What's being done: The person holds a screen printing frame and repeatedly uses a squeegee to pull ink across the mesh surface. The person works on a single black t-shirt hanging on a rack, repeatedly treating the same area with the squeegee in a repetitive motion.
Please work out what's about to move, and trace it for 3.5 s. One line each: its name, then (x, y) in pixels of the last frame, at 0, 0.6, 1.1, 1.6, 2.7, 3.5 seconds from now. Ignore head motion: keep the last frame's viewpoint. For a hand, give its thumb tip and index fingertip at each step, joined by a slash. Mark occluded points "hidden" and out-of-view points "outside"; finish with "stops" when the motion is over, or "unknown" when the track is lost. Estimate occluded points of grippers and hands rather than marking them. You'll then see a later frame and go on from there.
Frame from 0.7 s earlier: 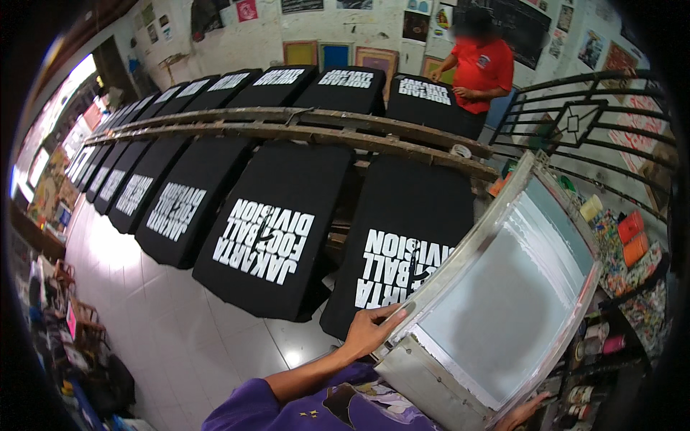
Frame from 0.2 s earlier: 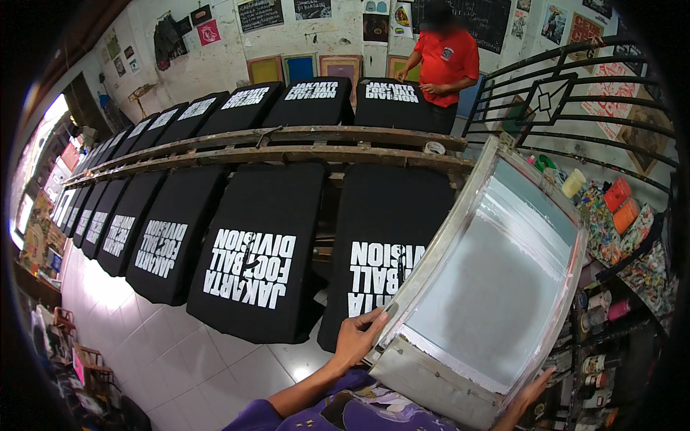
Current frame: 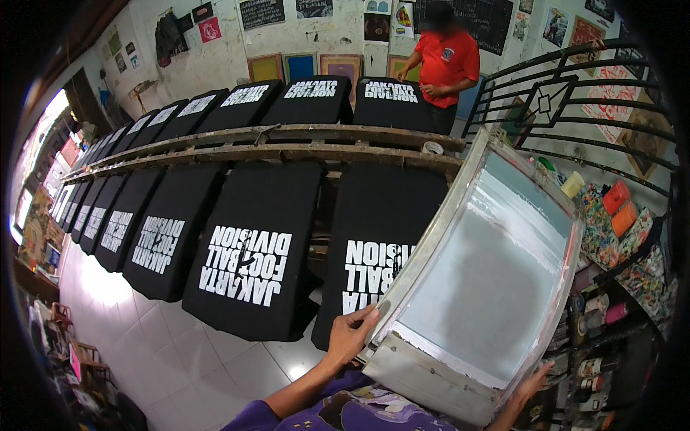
metal screen printing frame: (482, 275) (490, 257) (456, 255) (356, 309) outside (143, 408)
left hand: (378, 313)/(374, 307) (398, 323)/(389, 318) (391, 350)/(377, 349) outside/(317, 430) outside outside
right hand: (553, 361)/(541, 362) (566, 325)/(558, 329) (552, 286)/(540, 291) (482, 264)/(464, 275) (188, 391)/(204, 391) (167, 421)/(166, 423)

